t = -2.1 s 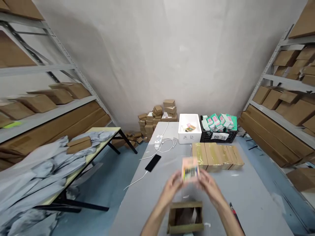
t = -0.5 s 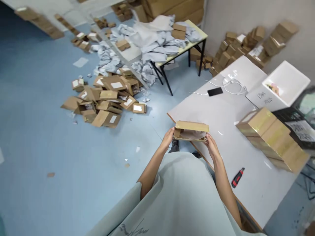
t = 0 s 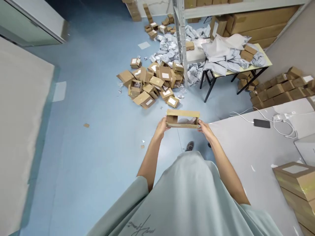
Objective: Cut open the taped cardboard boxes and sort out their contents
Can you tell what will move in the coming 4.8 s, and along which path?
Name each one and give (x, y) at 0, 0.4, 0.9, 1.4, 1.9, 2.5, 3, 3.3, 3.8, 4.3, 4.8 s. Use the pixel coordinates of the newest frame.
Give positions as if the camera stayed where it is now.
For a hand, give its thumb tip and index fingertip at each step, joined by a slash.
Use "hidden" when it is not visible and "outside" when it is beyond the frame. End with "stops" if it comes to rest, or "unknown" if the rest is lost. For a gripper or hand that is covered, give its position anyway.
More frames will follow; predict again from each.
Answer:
open empty cardboard box: (183, 119) (175, 113) (177, 115) (183, 103) stops
small taped box with white labels: outside outside outside outside outside outside outside outside outside outside (248, 173)
left hand: (166, 114)/(170, 118) (158, 109)/(163, 111) (160, 113)/(164, 114) (173, 118)/(173, 118) (205, 131)/(206, 130) (256, 179)/(256, 180) (293, 217)/(294, 219) (296, 226)/(295, 224) (287, 231)/(285, 228) (271, 209)/(272, 209) (241, 160)/(241, 155)
right hand: (196, 117)/(193, 117) (190, 114)/(189, 114) (193, 117)/(191, 115) (200, 123)/(196, 124) (224, 153)/(220, 151) (274, 212)/(267, 205) outside (312, 224)/outside (312, 230)/outside outside (242, 187)/(250, 183)

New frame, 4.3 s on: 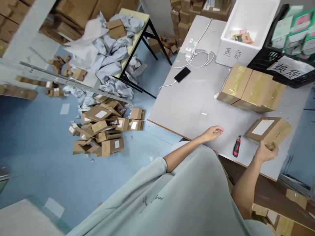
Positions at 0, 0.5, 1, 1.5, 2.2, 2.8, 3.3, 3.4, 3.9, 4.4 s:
small taped box with white labels: (269, 131) (194, 125) (189, 124) (203, 130) (206, 127) (206, 130) (206, 126) (207, 127) (206, 130) (208, 125)
left hand: (222, 134)/(223, 132) (186, 119)/(185, 115) (181, 124)/(181, 119) (191, 125)/(192, 120) (194, 134)/(194, 128) (192, 129)/(193, 124) (194, 132)/(195, 124) (194, 131)/(196, 126) (194, 128)/(194, 126) (195, 131)/(195, 126)
right hand: (261, 140)/(273, 138) (195, 140)/(199, 131) (195, 137)/(195, 127) (212, 133)/(215, 125) (211, 141)/(213, 135) (216, 137)/(217, 132) (214, 138)/(215, 130) (214, 137)/(215, 131) (217, 136)/(215, 132) (213, 139)/(214, 133)

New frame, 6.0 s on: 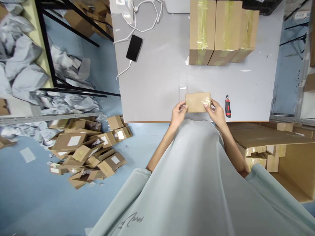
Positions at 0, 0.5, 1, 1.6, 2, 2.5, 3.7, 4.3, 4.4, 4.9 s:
small taped box with white labels: (198, 102) (195, 101) (200, 98) (186, 104) (198, 104) (188, 104) (193, 104) (191, 103) stops
large yellow-taped cardboard box: (202, 32) (202, 32) (202, 32) (202, 32) (202, 32) (202, 32) (202, 32) (199, 32) (199, 32) (213, 32)
large yellow-taped cardboard box: (226, 33) (226, 33) (226, 33) (226, 33) (226, 33) (226, 33) (226, 33) (225, 31) (224, 32) (239, 31)
medium yellow-taped cardboard box: (248, 34) (248, 34) (248, 34) (248, 34) (248, 34) (248, 34) (248, 34) (247, 29) (247, 30) (262, 28)
left hand: (187, 105)/(187, 102) (177, 104)/(177, 102) (184, 105)/(184, 104) (171, 109)/(172, 105) (181, 105)/(182, 105) (179, 105)/(177, 103) (177, 104)/(176, 103) (188, 53)/(183, 51) (190, 49)/(185, 45) (204, 49)/(201, 43)
right hand: (205, 104)/(206, 98) (206, 100)/(205, 98) (209, 101)/(210, 98) (201, 104)/(203, 108) (216, 100)/(212, 102) (196, 105)/(196, 107) (210, 99)/(209, 101) (236, 54)/(244, 58) (237, 51)/(244, 56) (251, 48)/(258, 53)

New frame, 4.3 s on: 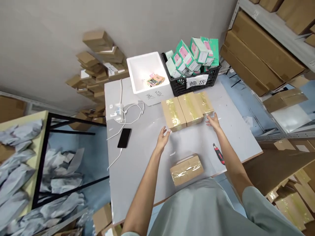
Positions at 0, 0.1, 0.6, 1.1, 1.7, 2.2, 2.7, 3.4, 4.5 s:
small taped box with white labels: (187, 170) (187, 170) (187, 170) (187, 170) (189, 167) (185, 169) (185, 167) (186, 166) (192, 165)
large yellow-taped cardboard box: (174, 114) (174, 114) (184, 109) (188, 106) stops
large yellow-taped cardboard box: (190, 109) (190, 109) (200, 104) (204, 100) stops
medium yellow-taped cardboard box: (204, 104) (204, 103) (213, 98) (217, 96) stops
red and black utility knife: (219, 154) (219, 154) (219, 154) (219, 154) (215, 154) (189, 168) (179, 177) (171, 182) (208, 160)
left hand: (170, 129)/(167, 126) (171, 126)/(167, 122) (182, 120)/(178, 116) (180, 139)/(177, 137) (186, 177)/(173, 159) (186, 179)/(177, 160) (187, 176)/(178, 159) (185, 178)/(177, 162) (189, 175)/(179, 157)
right hand: (206, 114)/(214, 112) (205, 112)/(213, 110) (215, 106)/(221, 105) unknown

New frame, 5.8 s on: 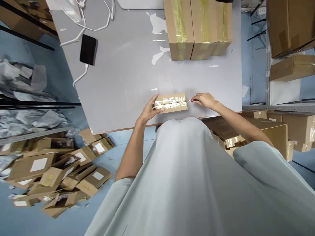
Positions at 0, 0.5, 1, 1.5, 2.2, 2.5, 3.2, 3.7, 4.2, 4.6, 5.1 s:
small taped box with white labels: (171, 103) (171, 104) (166, 104) (178, 96) (184, 101) (185, 99) (186, 99) (186, 99) (186, 100) (184, 99) (172, 107)
red and black utility knife: (194, 100) (199, 98) (190, 109) (194, 97) (193, 102) (183, 109) (180, 110) (181, 112) (186, 117) (199, 100) (191, 108)
left hand: (166, 110)/(159, 95) (164, 110)/(157, 96) (158, 111)/(151, 97) (171, 109)/(164, 99) (173, 102)/(173, 101) (172, 102)/(172, 101) (174, 102)/(174, 102) (174, 102)/(174, 102) (175, 102)/(173, 102) (173, 102)/(171, 100) (161, 103)/(160, 101)
right hand: (194, 101)/(193, 100) (198, 99)/(196, 99) (183, 104)/(184, 106) (188, 96)/(188, 97) (189, 104)/(190, 102) (183, 111)/(181, 103) (180, 113)/(179, 107) (181, 115)/(182, 112) (185, 120)/(184, 117) (194, 104)/(196, 101) (184, 106)/(188, 110)

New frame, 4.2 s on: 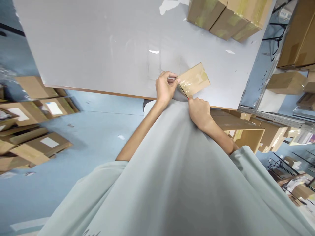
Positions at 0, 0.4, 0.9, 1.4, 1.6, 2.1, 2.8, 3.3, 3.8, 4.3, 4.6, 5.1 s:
small taped box with white labels: (193, 81) (191, 78) (176, 83) (178, 80) (177, 80) (177, 80) (179, 82) (179, 84) (179, 87) (177, 85) (176, 85) (173, 84)
red and black utility knife: (190, 100) (208, 85) (196, 92) (194, 86) (193, 86) (192, 86) (193, 86) (192, 92) (192, 96) (194, 99) (200, 86) hidden
left hand: (181, 79)/(177, 78) (178, 77)/(177, 75) (165, 73)/(163, 70) (189, 83)/(188, 81) (189, 83)/(188, 80) (190, 84)/(189, 81) (190, 86)/(192, 83) (190, 86)/(192, 83) (191, 88)/(191, 83) (188, 88)/(187, 81) (181, 90)/(176, 76) (161, 93)/(159, 82)
right hand: (188, 102)/(186, 99) (204, 87)/(204, 85) (190, 87)/(192, 93) (192, 89)/(192, 88) (192, 88)/(192, 86) (191, 89)/(193, 86) (192, 90)/(192, 91) (192, 96)/(191, 96) (193, 99)/(191, 99) (194, 102)/(193, 102) (197, 83)/(194, 86) unknown

